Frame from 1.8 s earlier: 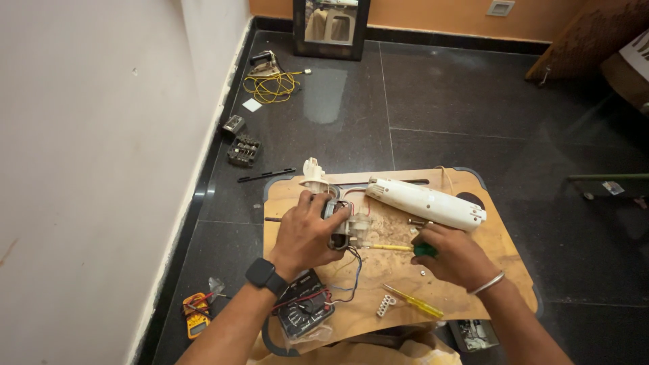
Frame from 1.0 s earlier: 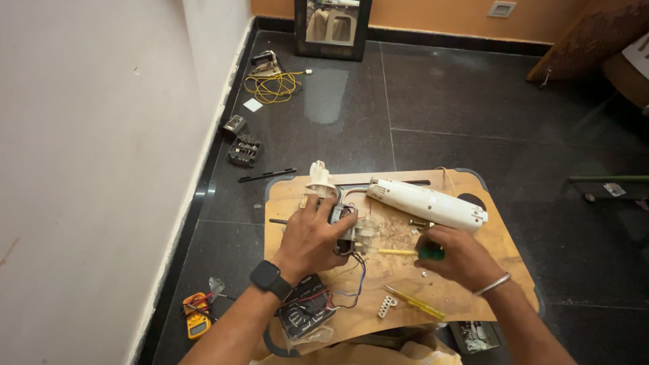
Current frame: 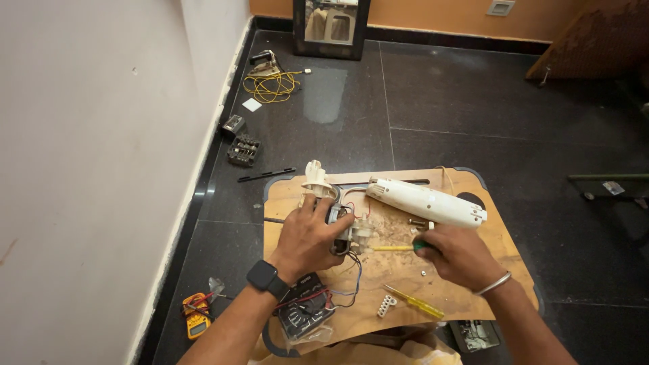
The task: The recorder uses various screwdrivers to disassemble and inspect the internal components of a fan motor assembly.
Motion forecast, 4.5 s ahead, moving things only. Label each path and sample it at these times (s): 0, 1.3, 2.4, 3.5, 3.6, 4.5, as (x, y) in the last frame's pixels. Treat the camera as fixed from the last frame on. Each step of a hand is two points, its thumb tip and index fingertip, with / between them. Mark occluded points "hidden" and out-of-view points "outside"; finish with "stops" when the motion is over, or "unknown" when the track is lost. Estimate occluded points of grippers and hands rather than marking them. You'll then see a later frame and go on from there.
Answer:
right hand: (418, 252)/(417, 244) (415, 252)/(419, 234) (410, 254)/(423, 262) (412, 253)/(422, 260) (412, 260)/(420, 252) (417, 253)/(429, 244)

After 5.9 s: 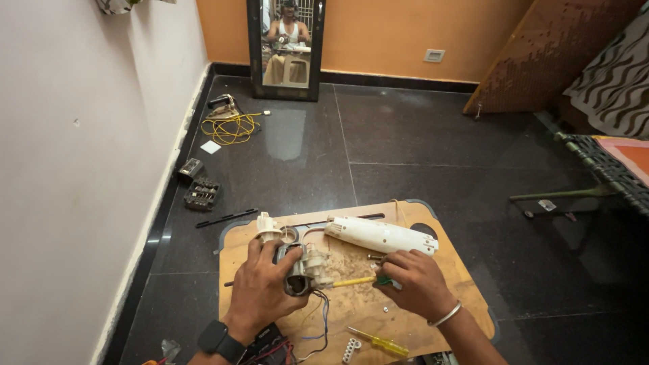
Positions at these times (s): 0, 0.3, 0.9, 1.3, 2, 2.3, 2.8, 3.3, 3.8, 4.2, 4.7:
grey metal fan motor with white plastic bracket: (293, 268) (294, 269) (291, 256) (270, 240) (272, 246) (274, 249) (275, 260) (269, 257) (251, 248) stops
green-handled screwdriver with yellow shaft: (375, 279) (375, 278) (390, 266) (390, 263) (384, 265) (378, 262) (355, 277) (360, 282) (361, 293) (362, 296) (364, 305)
left hand: (305, 292)/(300, 250) (302, 295)/(302, 251) (307, 280)/(286, 239) (291, 267)/(262, 231) (260, 248)/(258, 222) (260, 249)/(261, 226) (242, 258)/(270, 237) (235, 249)/(266, 229) (215, 241)/(242, 221) stops
right hand: (374, 287)/(384, 277) (374, 287)/(383, 277) (385, 274)/(393, 265) (388, 267)/(397, 253) (380, 272)/(389, 259) (374, 276)/(379, 266) (360, 290)/(361, 278) (373, 294)/(369, 281) (371, 301)/(371, 293) (370, 308)/(372, 294) (374, 301)/(375, 291)

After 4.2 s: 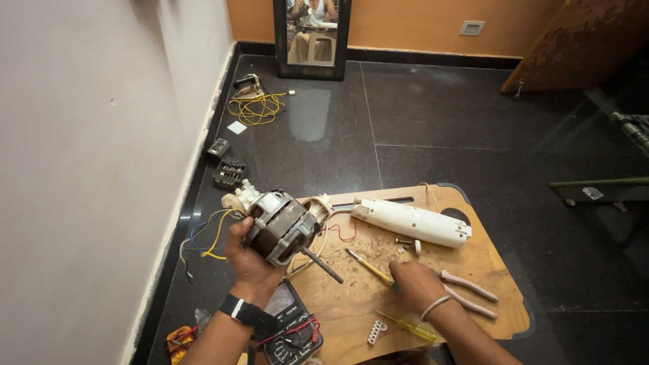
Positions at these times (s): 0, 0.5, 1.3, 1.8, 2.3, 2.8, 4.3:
grey metal fan motor with white plastic bracket: (280, 228) (280, 229) (293, 243) (318, 254) (338, 263) (357, 294) (343, 285)
left hand: (246, 220)/(272, 201) (248, 222)/(274, 203) (255, 233)/(293, 211) (283, 240)/(318, 226) (340, 280)/(342, 231) (360, 329)/(378, 274) (340, 321)/(358, 270)
right hand: (396, 292)/(399, 278) (401, 285)/(403, 276) (374, 267)/(375, 249) (356, 280)/(356, 267) (392, 240)/(364, 231) (379, 249)/(372, 239) (391, 261)/(394, 256)

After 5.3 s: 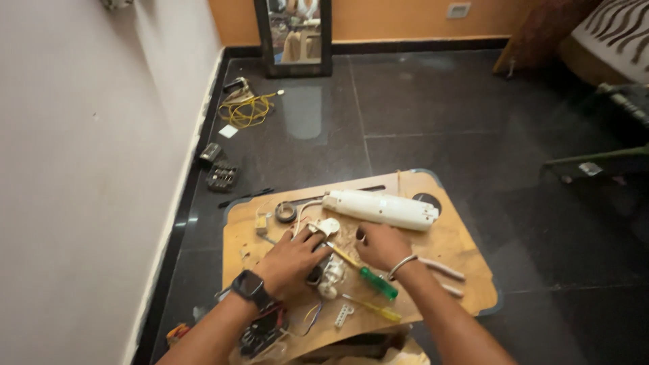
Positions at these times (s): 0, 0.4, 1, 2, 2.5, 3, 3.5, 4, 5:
black analog multimeter with red leads: (259, 326) (259, 326) (259, 326) (259, 326) (259, 326) (259, 326) (249, 312) (232, 313) (238, 324)
left hand: (314, 299)/(331, 249) (312, 298)/(331, 248) (311, 300)/(330, 247) (239, 222)/(249, 221) (242, 213)/(250, 229) (275, 297)/(228, 261) (274, 308)/(211, 283) (249, 296)/(198, 289) (267, 317)/(203, 284)
right hand: (359, 244)/(362, 237) (360, 249)/(362, 242) (363, 250)/(363, 244) (347, 228)/(357, 236) (347, 247)/(339, 219) (342, 250)/(341, 233) (341, 250)/(343, 234) (343, 251)/(344, 236) (341, 253)/(340, 240)

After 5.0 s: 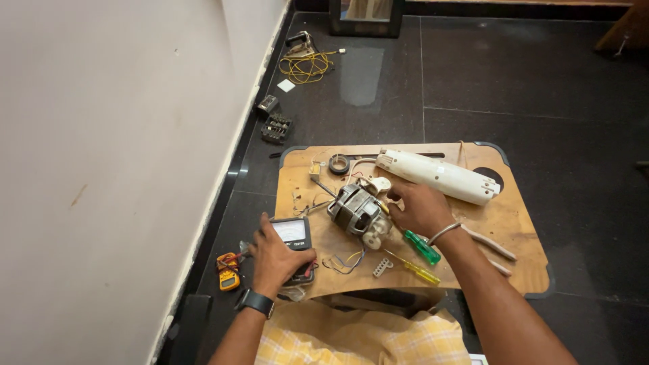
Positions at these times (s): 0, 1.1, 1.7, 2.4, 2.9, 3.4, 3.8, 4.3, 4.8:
grey metal fan motor with white plastic bracket: (356, 210) (357, 206) (354, 204) (346, 191) (340, 184) (339, 182) (342, 181) (343, 181) (344, 187)
black analog multimeter with red leads: (291, 248) (281, 235) stops
left hand: (311, 254)/(259, 215) (350, 199)/(327, 205) (350, 191)/(353, 195) (339, 184)/(352, 169) (339, 182)/(338, 164) (334, 173)/(346, 163) (332, 172)/(350, 165) (331, 174)/(357, 169) (323, 181)/(353, 182)
right hand: (390, 208)/(391, 196) (370, 216)/(384, 202) (349, 231)/(371, 189) (384, 189)/(387, 172) (383, 202)/(380, 185) (380, 208)/(385, 195) (380, 210)/(388, 198) (386, 207)/(399, 199) (390, 213)/(404, 203)

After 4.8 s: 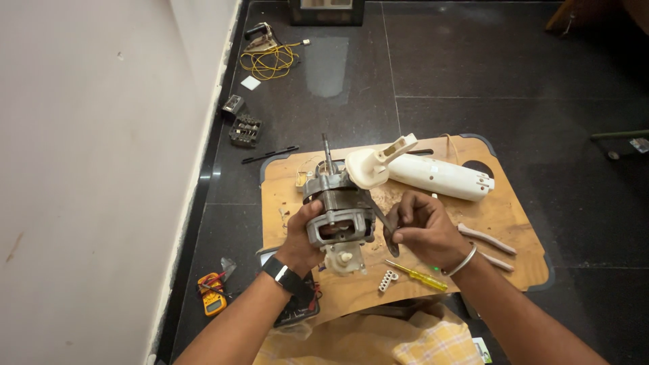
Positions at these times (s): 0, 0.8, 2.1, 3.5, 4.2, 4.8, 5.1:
grey metal fan motor with white plastic bracket: (340, 209) (343, 208) (340, 211) (333, 205) (335, 209) (332, 201) (330, 199)
left hand: (315, 204)/(347, 198) (343, 203)/(340, 185) (353, 210)/(332, 187) (311, 198)/(343, 192) (319, 197)/(347, 193) (310, 190)/(336, 187) (307, 190)/(335, 183)
right hand: (396, 235)/(411, 221) (396, 231)/(405, 217) (378, 223)/(380, 209) (382, 243)/(386, 235) (375, 250)/(385, 237) (366, 259)/(371, 213) (366, 254)/(370, 208)

